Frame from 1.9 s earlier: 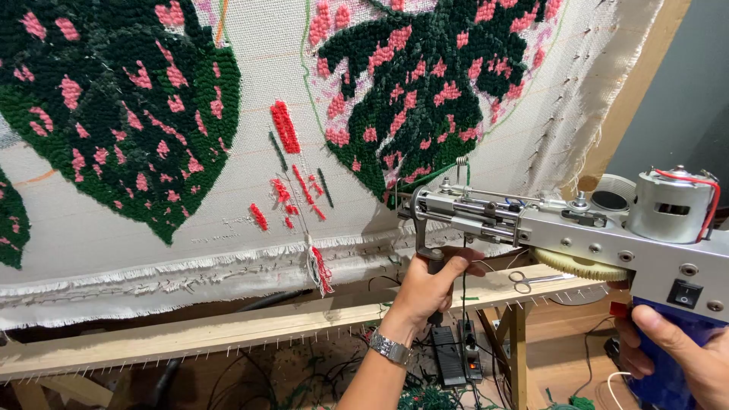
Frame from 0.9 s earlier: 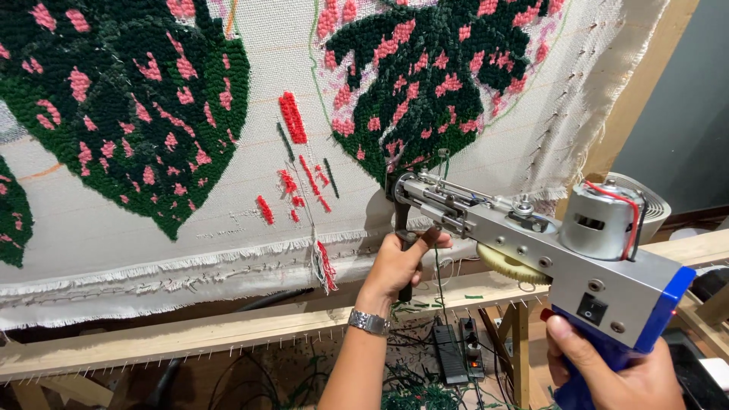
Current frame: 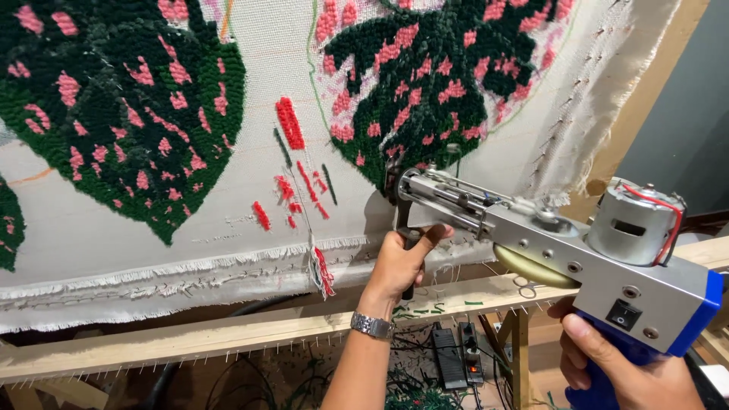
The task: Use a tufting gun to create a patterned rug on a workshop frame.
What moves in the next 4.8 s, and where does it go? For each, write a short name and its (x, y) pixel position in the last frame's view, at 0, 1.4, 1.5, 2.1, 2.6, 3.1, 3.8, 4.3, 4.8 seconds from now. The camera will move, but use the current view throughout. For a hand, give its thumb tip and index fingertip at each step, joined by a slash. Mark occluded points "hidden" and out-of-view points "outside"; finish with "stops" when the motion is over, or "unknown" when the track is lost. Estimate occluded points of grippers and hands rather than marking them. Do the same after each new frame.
silver and blue tufting gun threaded with green yarn: (564, 253) (629, 237) (634, 236) (625, 233) (610, 234) (589, 233) (561, 245) (572, 238) (588, 227)
left hand: (440, 230)/(450, 237) (489, 259)/(503, 253) (490, 263)/(508, 257) (483, 263)/(501, 263) (478, 261)/(490, 262) (472, 246)/(477, 261) (448, 231)/(451, 236) (442, 223)/(447, 217) (446, 229)/(455, 214)
right hand: (568, 323)/(567, 311) (694, 313)/(632, 303) (695, 313)/(633, 300) (695, 320)/(633, 296) (661, 315)/(617, 301) (628, 318)/(605, 309) (575, 320)/(565, 309) (585, 312)/(581, 300) (617, 306)/(596, 295)

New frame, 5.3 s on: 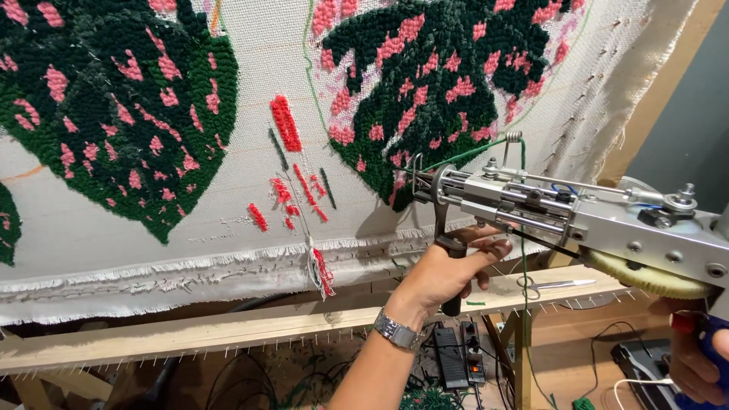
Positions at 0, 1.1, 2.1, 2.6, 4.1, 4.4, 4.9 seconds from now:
silver and blue tufting gun threaded with green yarn: (636, 239) (644, 235) (638, 240) (642, 245) (589, 239) (565, 246) (571, 243)
left hand: (505, 250)/(504, 236) (510, 264)/(511, 245) (504, 265)/(494, 236) (507, 263)/(523, 248) (468, 247)/(473, 257) (452, 236)/(455, 238) (449, 230)/(449, 224)
right hand: (722, 334)/(649, 305) (704, 322)/(646, 307) (691, 333)/(686, 367) (697, 331)/(658, 335) (618, 325)/(602, 315) (583, 331)/(580, 316) (586, 325)/(574, 312)

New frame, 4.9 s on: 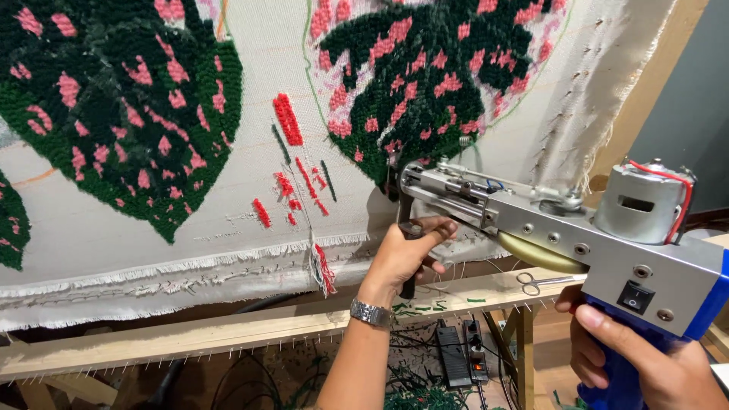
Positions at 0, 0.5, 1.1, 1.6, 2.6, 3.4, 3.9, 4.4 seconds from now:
silver and blue tufting gun threaded with green yarn: (567, 237) (583, 234) (619, 236) (632, 228) (625, 223) hidden hidden (629, 224)
left hand: (448, 226)/(448, 222) (445, 223)/(450, 214) (486, 244)/(508, 240) (493, 268)/(505, 276) (499, 249)/(508, 263) (388, 196)/(401, 176) (373, 192)/(378, 182) (437, 240)/(438, 227)
right hand: (584, 316)/(572, 305) (600, 308)/(587, 297) (650, 289)/(612, 279) (701, 307)/(636, 296) (689, 303)/(644, 309) unknown

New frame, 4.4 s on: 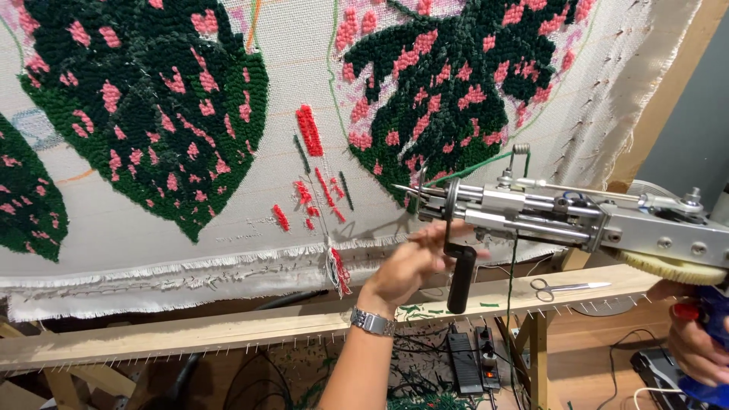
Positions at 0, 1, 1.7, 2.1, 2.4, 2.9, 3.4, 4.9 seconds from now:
silver and blue tufting gun threaded with green yarn: (649, 233) (600, 209) (610, 216) (640, 228) (654, 234) (637, 231) (631, 232) (582, 233)
left hand: (453, 245)/(454, 232) (470, 238)/(478, 233) (484, 251)/(481, 253) (498, 267)/(510, 267) (511, 269)/(520, 274) (505, 267)/(513, 274) (501, 248)/(499, 263) (463, 226)/(461, 225)
right hand: outside/(687, 266) (630, 264)/(600, 263) (648, 275)/(620, 276) (685, 290)/(635, 283) (701, 303)/(649, 286) (688, 303)/(650, 293) (675, 310)/(642, 298) (599, 313)/(595, 306)

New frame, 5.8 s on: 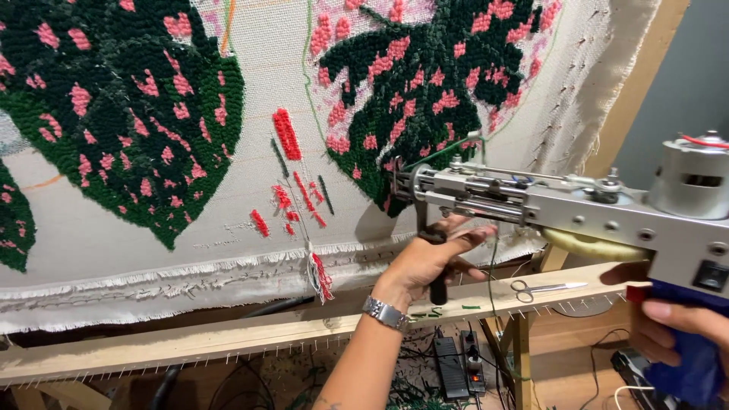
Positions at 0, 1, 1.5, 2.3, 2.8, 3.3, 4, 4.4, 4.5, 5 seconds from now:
silver and blue tufting gun threaded with green yarn: (598, 222) (648, 210) (660, 201) (644, 204) (632, 215) (628, 219) (596, 221) (587, 221) (584, 219) (548, 216)
left hand: (472, 234)/(479, 222) (507, 261)/(519, 265) (517, 241)/(528, 247) (508, 252)/(519, 262) (505, 250)/(511, 257) (501, 252)/(510, 253) (477, 239)/(491, 250) (475, 233)/(485, 250) (473, 231)/(482, 248) (449, 221)/(456, 224)

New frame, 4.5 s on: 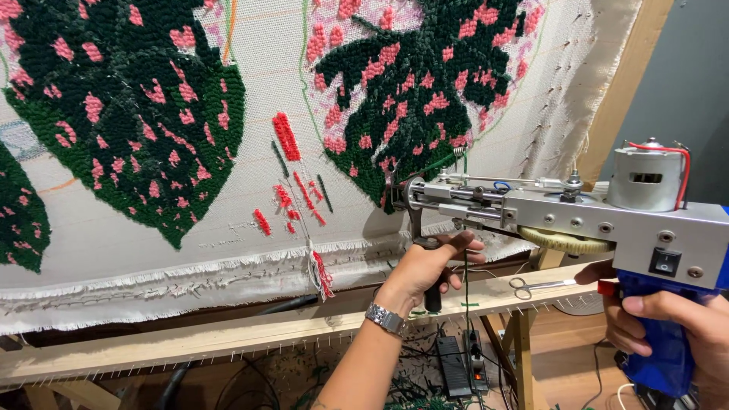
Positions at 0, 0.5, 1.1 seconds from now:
silver and blue tufting gun threaded with green yarn: (575, 219) (540, 216) (540, 218)
left hand: (467, 233)/(478, 249) (444, 223)/(452, 226) (437, 215)/(439, 220)
right hand: (633, 301)/(596, 280) (574, 299)/(570, 292) (569, 293)/(555, 278)

